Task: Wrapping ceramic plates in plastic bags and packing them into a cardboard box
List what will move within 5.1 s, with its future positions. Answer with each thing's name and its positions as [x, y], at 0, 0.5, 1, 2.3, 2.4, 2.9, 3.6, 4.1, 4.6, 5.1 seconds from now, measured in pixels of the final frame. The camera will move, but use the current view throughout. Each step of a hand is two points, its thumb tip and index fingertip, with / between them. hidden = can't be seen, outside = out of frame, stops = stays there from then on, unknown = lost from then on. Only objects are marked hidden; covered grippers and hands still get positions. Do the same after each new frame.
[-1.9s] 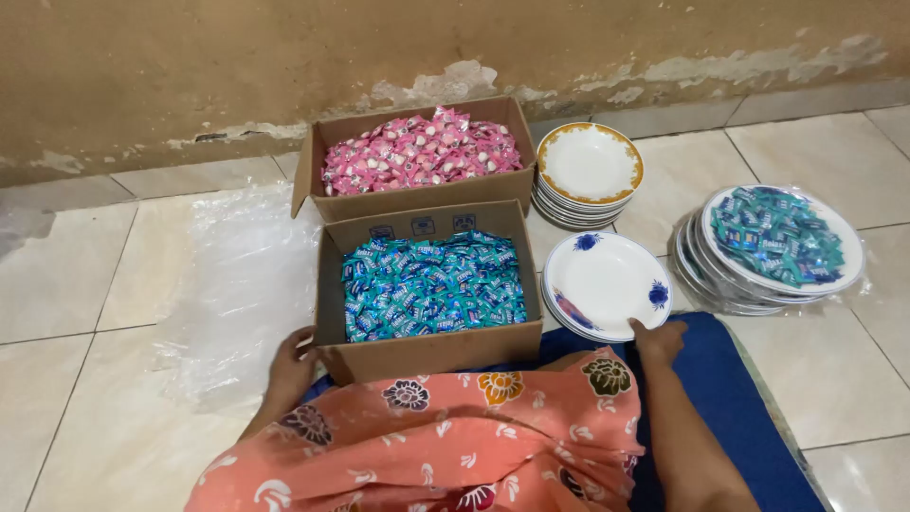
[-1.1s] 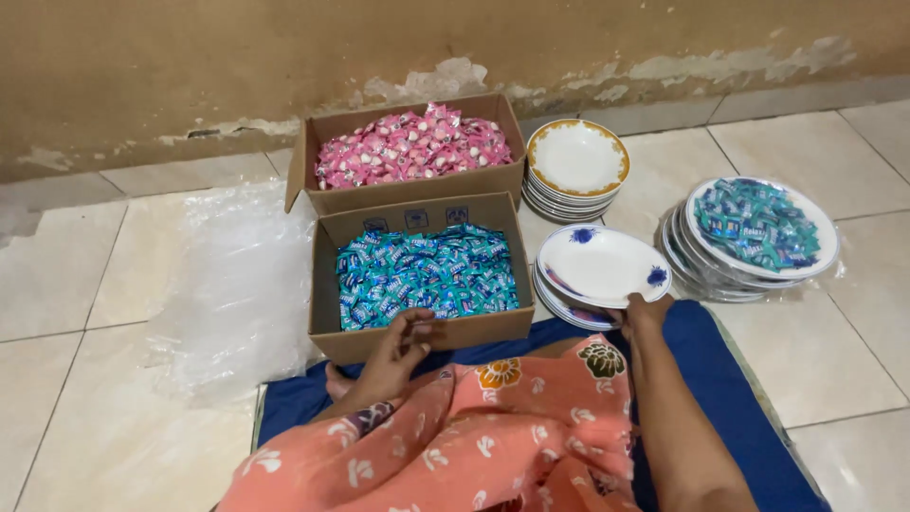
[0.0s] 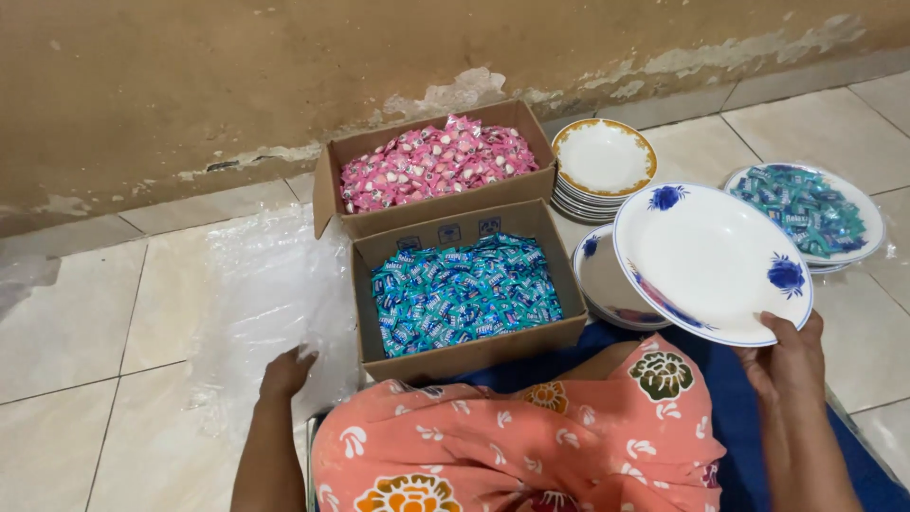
white plate with blue flowers: [711, 263] [650, 261] [580, 320] [595, 349] [585, 355] [568, 363] [525, 363] [501, 357] [497, 363] [498, 353]
clear plastic bag: [277, 316] [323, 284] [431, 264] [453, 274] [452, 269] [440, 284] [437, 301] [437, 306] [460, 292] [463, 285]
left hand: [317, 353]/[304, 346] [338, 260]/[331, 258] [486, 302]/[464, 276] [492, 318]/[496, 313] [497, 317]/[501, 315] [496, 357]/[496, 354] [446, 354]/[451, 347] [465, 404]/[457, 400] [440, 381]/[436, 363] [441, 375]/[445, 365]
right hand: [762, 317]/[794, 300] [710, 311]/[739, 282] [639, 348]/[660, 312] [660, 366]/[680, 330] [648, 369]/[664, 333] [629, 381]/[646, 330] [582, 383]/[594, 346] [573, 369]/[581, 346] [573, 333]/[565, 327] [554, 340]/[552, 321]

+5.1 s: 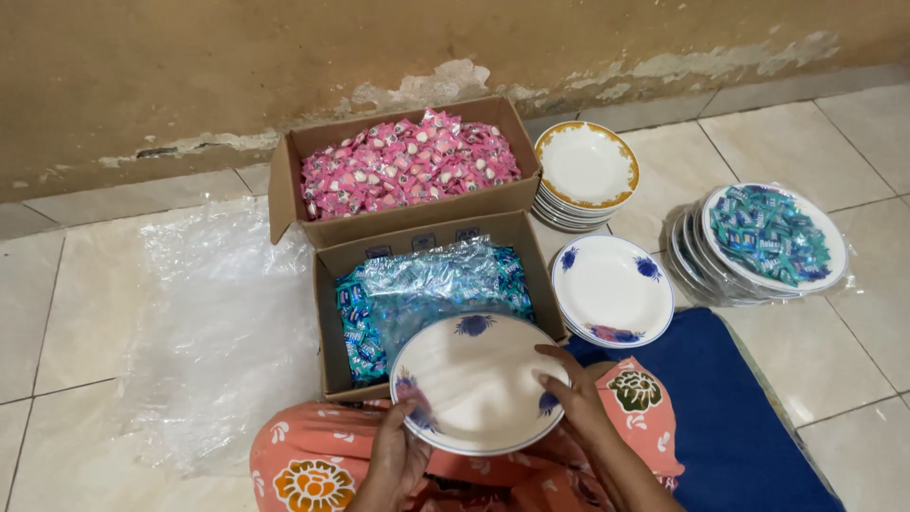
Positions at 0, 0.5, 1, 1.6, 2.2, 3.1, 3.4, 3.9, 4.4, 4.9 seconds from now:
white plate with blue flowers: [478, 383] [471, 358] [470, 385] [455, 362] [452, 348] [449, 352] [458, 340] [456, 327] stops
clear plastic bag: [444, 313] [449, 315] [458, 324] [454, 335] [445, 338] [444, 348] [453, 347] [453, 330] stops
left hand: [415, 405]/[419, 391] [427, 390]/[441, 378] [401, 402]/[435, 409] [388, 389]/[410, 424] [408, 399]/[420, 409] [430, 408]/[441, 405] [398, 423]/[354, 375] [420, 339]/[368, 328] [434, 378]/[398, 343] [435, 413]/[385, 324]
right hand: [538, 374]/[535, 350] [553, 329]/[545, 347] [522, 419]/[513, 369] [509, 393]/[509, 372] [504, 369]/[514, 350] [498, 368]/[530, 364] [531, 381]/[516, 351] [512, 372]/[516, 300] [518, 367]/[508, 318] [512, 385]/[510, 337]

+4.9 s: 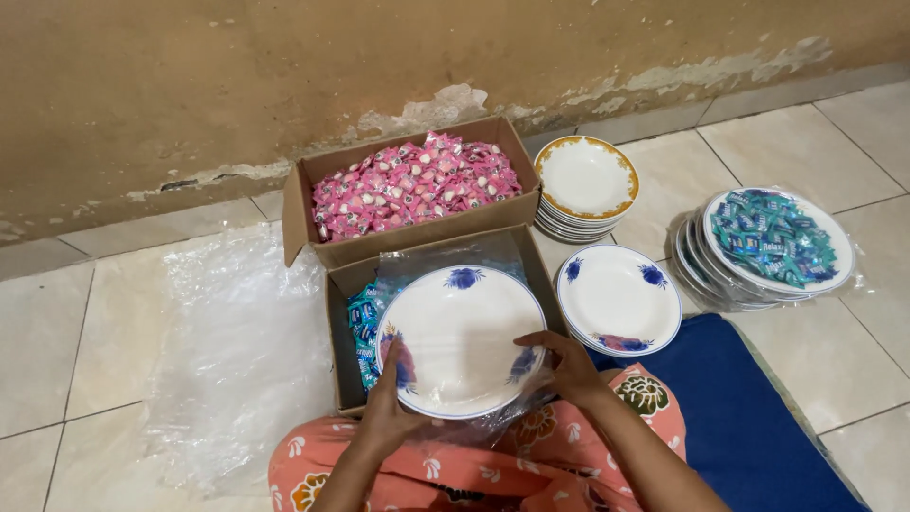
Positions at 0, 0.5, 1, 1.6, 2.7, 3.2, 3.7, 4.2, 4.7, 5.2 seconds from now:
white plate with blue flowers: [461, 341] [466, 328] [456, 323] [452, 324] [449, 319] [449, 319] [455, 341] stops
left hand: [447, 421]/[395, 336] [447, 388]/[436, 361] [435, 372]/[441, 368] [458, 393]/[406, 353] [433, 393]/[406, 386] [425, 398]/[425, 386] [402, 364]/[412, 372] [409, 415]/[407, 404] [410, 396]/[408, 386] [416, 393]/[422, 387]
right hand: [522, 392]/[518, 344] [517, 368]/[537, 353] [501, 351]/[524, 349] [520, 351]/[529, 311] [508, 406]/[517, 365] [536, 335]/[540, 331] [549, 325]/[558, 342] [541, 375]/[556, 368] [546, 394]/[537, 371] [546, 341]/[553, 355]

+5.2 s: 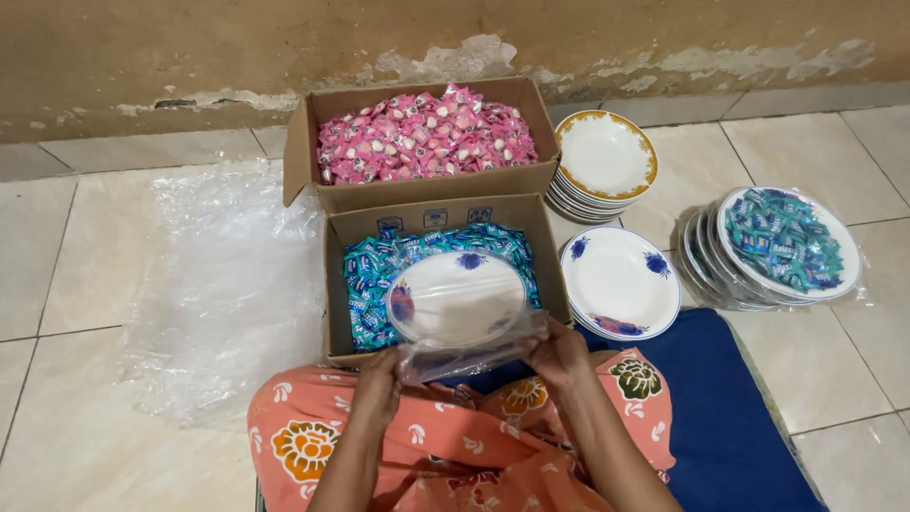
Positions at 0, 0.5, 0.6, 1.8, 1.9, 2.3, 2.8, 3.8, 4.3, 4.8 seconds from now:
clear plastic bag: [459, 316] [462, 313] [464, 312] [470, 310] [469, 304] [471, 306] [467, 303] [464, 292] [461, 292] [454, 293]
left hand: [405, 350]/[412, 344] [411, 348]/[405, 338] [418, 369]/[409, 355] [403, 340]/[399, 339] [389, 335]/[389, 333] [415, 326]/[412, 326] [412, 330]/[408, 319] [425, 305]/[415, 292] [419, 310]/[425, 286] [398, 294]/[394, 279]
right hand: [542, 315]/[547, 328] [542, 320]/[542, 327] [552, 313]/[552, 314] [543, 305]/[543, 287] [542, 307]/[538, 289] [525, 310]/[543, 292] [536, 319]/[533, 317] [515, 318]/[511, 303] [502, 292]/[476, 283] [503, 281]/[495, 279]

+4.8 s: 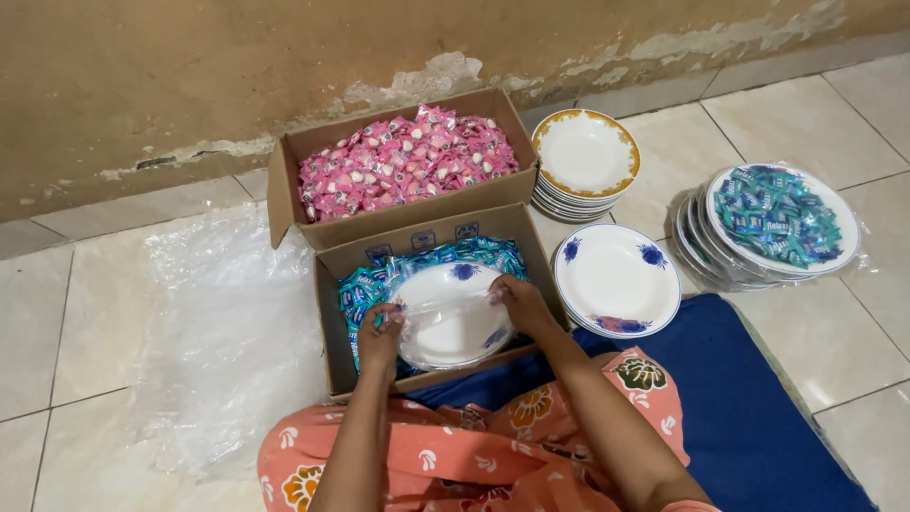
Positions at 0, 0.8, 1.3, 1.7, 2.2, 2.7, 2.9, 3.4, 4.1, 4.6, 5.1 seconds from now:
teal wrapped candy: hidden hidden hidden hidden [366, 324] [386, 328] [423, 336] hidden hidden hidden hidden
teal wrapped candy: hidden hidden hidden hidden [520, 285] [484, 337] [466, 332] hidden hidden hidden hidden
left hand: [394, 318]/[388, 304] [383, 277]/[377, 260] [363, 319]/[356, 303] [363, 326]/[363, 329] [360, 332]/[360, 320] [381, 334]/[379, 321] [417, 342]/[417, 330] [444, 336]/[442, 306] [399, 369]/[392, 361] [375, 353]/[378, 357] [369, 333]/[368, 318]
right hand: [497, 291]/[489, 290] [463, 253]/[456, 252] [492, 284]/[498, 265] [507, 272]/[504, 275] [520, 286]/[515, 276] [485, 336]/[472, 331] [483, 335]/[465, 320] [492, 319]/[468, 311] [514, 345]/[517, 335] [515, 330]/[522, 324] [538, 315]/[526, 311]

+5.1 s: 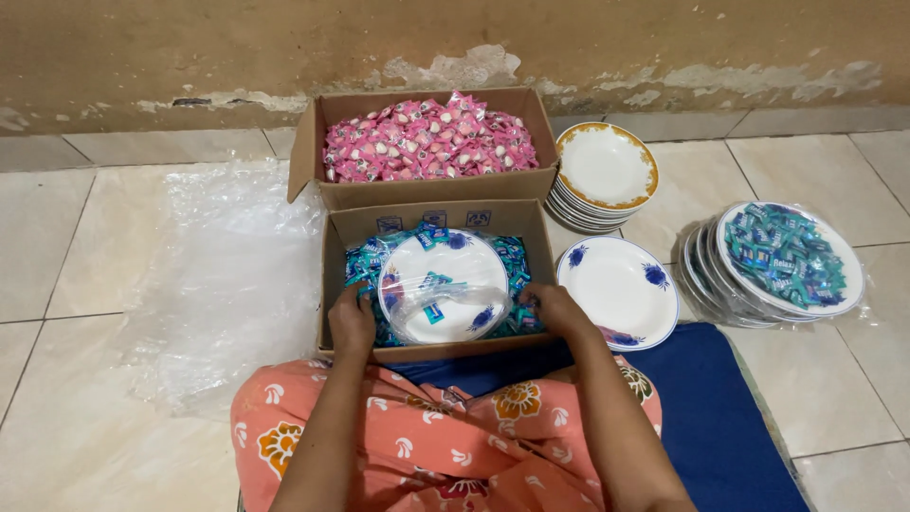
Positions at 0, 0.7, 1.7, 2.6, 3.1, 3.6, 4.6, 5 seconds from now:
teal wrapped candy: [365, 292] [409, 306] hidden hidden hidden hidden hidden hidden
teal wrapped candy: hidden hidden hidden hidden [528, 279] [480, 307] hidden hidden
left hand: [364, 297]/[366, 283] [416, 312]/[418, 297] [378, 303]/[374, 302] [363, 322]/[365, 326] [359, 310]/[361, 302] [366, 300]/[358, 296] [375, 296]/[365, 278] [382, 327]/[379, 332]
right hand: [533, 308]/[521, 302] [535, 292]/[530, 279] [519, 295]/[515, 279] [519, 308]/[509, 303] [524, 278]/[523, 267] [481, 312]/[473, 303] [515, 305]/[515, 296] [504, 331]/[510, 326]

